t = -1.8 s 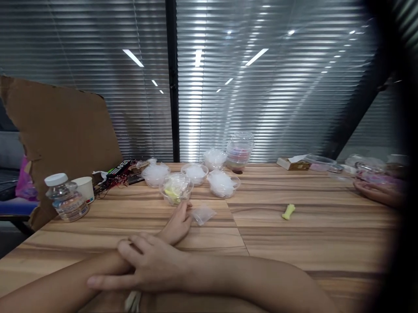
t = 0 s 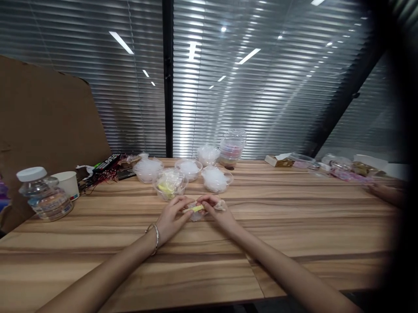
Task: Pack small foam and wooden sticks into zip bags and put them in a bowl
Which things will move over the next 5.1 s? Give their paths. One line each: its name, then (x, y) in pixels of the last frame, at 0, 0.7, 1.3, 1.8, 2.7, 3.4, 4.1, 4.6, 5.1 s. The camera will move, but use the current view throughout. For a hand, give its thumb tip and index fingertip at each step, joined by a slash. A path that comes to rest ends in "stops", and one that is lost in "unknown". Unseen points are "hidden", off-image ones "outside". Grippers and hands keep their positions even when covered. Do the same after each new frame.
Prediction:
yellow foam stick: (197, 209) (188, 199) (179, 197) (184, 204) (183, 205) (189, 213) (195, 215) (200, 215) (202, 222)
pale wooden sticks: (221, 205) (215, 197) (209, 197) stops
small clear zip bag: (197, 213) (197, 213) (197, 213) (194, 216) (200, 221) (202, 215) (201, 219) (199, 220) (198, 219)
left hand: (191, 210)/(195, 200) (189, 205)/(189, 202) (182, 199)/(176, 190) (186, 201)/(182, 190) (187, 204)/(179, 201) (193, 215)/(189, 210) (193, 216)/(187, 218) (191, 217)/(189, 218) (195, 224)/(196, 221)
right hand: (204, 201)/(199, 201) (211, 202)/(209, 197) (210, 205)/(205, 191) (199, 226)/(187, 212) (200, 236)/(189, 205) (195, 228)/(194, 198) (194, 231)/(194, 197) (192, 234)/(193, 201) (193, 232)/(192, 203)

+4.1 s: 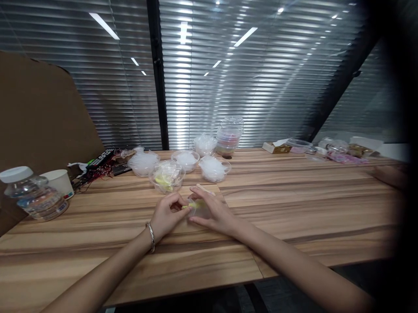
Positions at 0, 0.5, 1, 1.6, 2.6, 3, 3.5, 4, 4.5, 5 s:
yellow foam stick: (193, 206) (197, 206) (199, 213) (195, 200) (197, 200) (198, 202) (198, 205) (201, 200) (195, 216) (196, 222)
small clear zip bag: (199, 210) (197, 211) (196, 209) (193, 198) (195, 201) (193, 205) (192, 209) (199, 200) (195, 213) (195, 219)
left hand: (192, 207)/(186, 209) (189, 208)/(188, 209) (194, 214)/(195, 211) (186, 201)/(181, 196) (190, 206)/(180, 202) (193, 212)/(192, 204) (190, 217)/(185, 211) (190, 203)/(189, 198) (186, 200)/(182, 194) (192, 205)/(192, 205)
right hand: (193, 222)/(192, 188) (191, 224)/(190, 192) (192, 223)/(190, 195) (201, 197)/(197, 185) (199, 203)/(197, 194) (199, 205)/(197, 197) (195, 212)/(195, 202) (201, 197)/(207, 196) (195, 205)/(194, 209) (196, 205)/(196, 211)

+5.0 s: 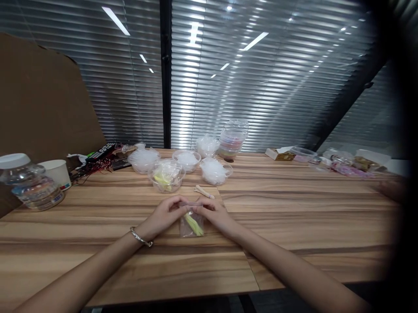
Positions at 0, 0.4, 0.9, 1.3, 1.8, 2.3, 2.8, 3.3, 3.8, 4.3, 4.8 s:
yellow foam stick: (193, 224) (191, 227) (190, 230) (192, 229) (191, 217) (194, 223) (175, 178) (163, 184) (158, 168) (169, 177) hidden
pale wooden sticks: (204, 192) (204, 192) (204, 192) (204, 192) (204, 192) (204, 192) (207, 188) (202, 193) (207, 189) (242, 173) (224, 185)
small clear zip bag: (192, 221) (189, 223) (188, 226) (190, 225) (190, 213) (193, 220) (173, 179) (163, 182) (158, 168) (170, 172) hidden
left hand: (190, 206)/(190, 206) (191, 208)/(189, 212) (192, 210)/(190, 214) (191, 206)/(191, 211) (187, 198)/(184, 205) (192, 205)/(189, 212) (161, 177)/(160, 174) (156, 173)/(156, 172) (146, 168)/(146, 163) (162, 179)/(164, 180) (163, 184)/(166, 179)
right hand: (194, 207)/(193, 213) (192, 209)/(194, 217) (193, 210)/(192, 216) (194, 207)/(195, 214) (199, 198)/(200, 206) (197, 205)/(197, 212) (209, 188)/(202, 191) (207, 198)/(202, 190) (214, 192)/(206, 190) (235, 169)/(228, 164) (227, 183)/(217, 170)

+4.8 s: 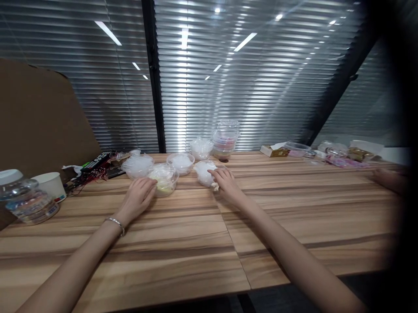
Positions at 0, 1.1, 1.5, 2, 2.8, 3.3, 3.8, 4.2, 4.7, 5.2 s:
pale wooden sticks: (216, 186) (232, 173) (221, 182) (201, 196) (199, 206) (195, 202) (196, 204) (197, 196) (194, 204) (186, 202)
small clear zip bag: hidden (213, 169) (201, 187) (186, 208) (193, 213) (190, 211) (192, 215) (182, 205) (182, 205) (183, 213)
left hand: (155, 190)/(158, 184) (158, 193)/(157, 175) (170, 204)/(172, 185) (182, 220)/(189, 203) (189, 227)/(193, 204) (184, 220)/(192, 208) (190, 229)/(195, 206) (182, 214)/(183, 198) (178, 214)/(183, 197) (184, 219)/(186, 209)
right hand: (219, 185)/(209, 172) (229, 171)/(223, 163) (210, 180)/(208, 180) (189, 202)/(186, 203) (184, 217)/(188, 221) (189, 213)/(188, 217) (189, 219)/(187, 216) (193, 200)/(188, 201) (193, 200)/(188, 197) (192, 203)/(189, 202)

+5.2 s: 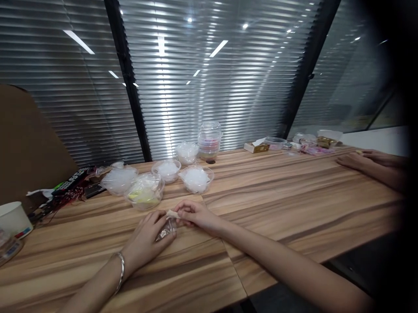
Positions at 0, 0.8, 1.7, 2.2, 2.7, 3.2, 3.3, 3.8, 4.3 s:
pale wooden sticks: (173, 214) (169, 212) (169, 219) (164, 235) (161, 233) (168, 215) (167, 219) (170, 221) (176, 217)
small clear zip bag: (167, 230) (157, 240) stops
left hand: (172, 233)/(175, 221) (162, 218)/(164, 220) (163, 222)/(167, 219) (164, 223)/(169, 224) (172, 230)/(174, 227) (159, 212)/(170, 211) (161, 214)/(168, 212) (170, 223)/(175, 223) (168, 223)/(172, 226)
right hand: (178, 214)/(176, 213) (177, 213)/(179, 210) (176, 216)/(175, 215) (175, 224)/(173, 225) (174, 227)/(175, 227) (179, 212)/(176, 211) (179, 212)/(175, 212) (177, 222)/(175, 223) (173, 222)/(172, 217)

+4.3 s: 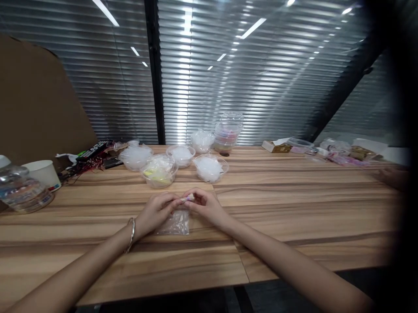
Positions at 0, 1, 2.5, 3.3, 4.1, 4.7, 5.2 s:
pale wooden sticks: (189, 198) (205, 195) (195, 190) (195, 193) (190, 197) (188, 199) (178, 202)
small clear zip bag: (174, 223) (174, 223) (175, 204) stops
left hand: (181, 202)/(184, 207) (161, 188)/(161, 176) (182, 214)/(182, 189) (183, 214)/(183, 188) (183, 215)/(183, 189) (181, 211)/(180, 186) (181, 212)/(182, 189)
right hand: (187, 203)/(185, 198) (205, 183)/(205, 186) (195, 193)/(194, 192) (198, 189)/(200, 187) (194, 194)/(200, 194) (188, 202)/(184, 196) (189, 206)/(180, 205)

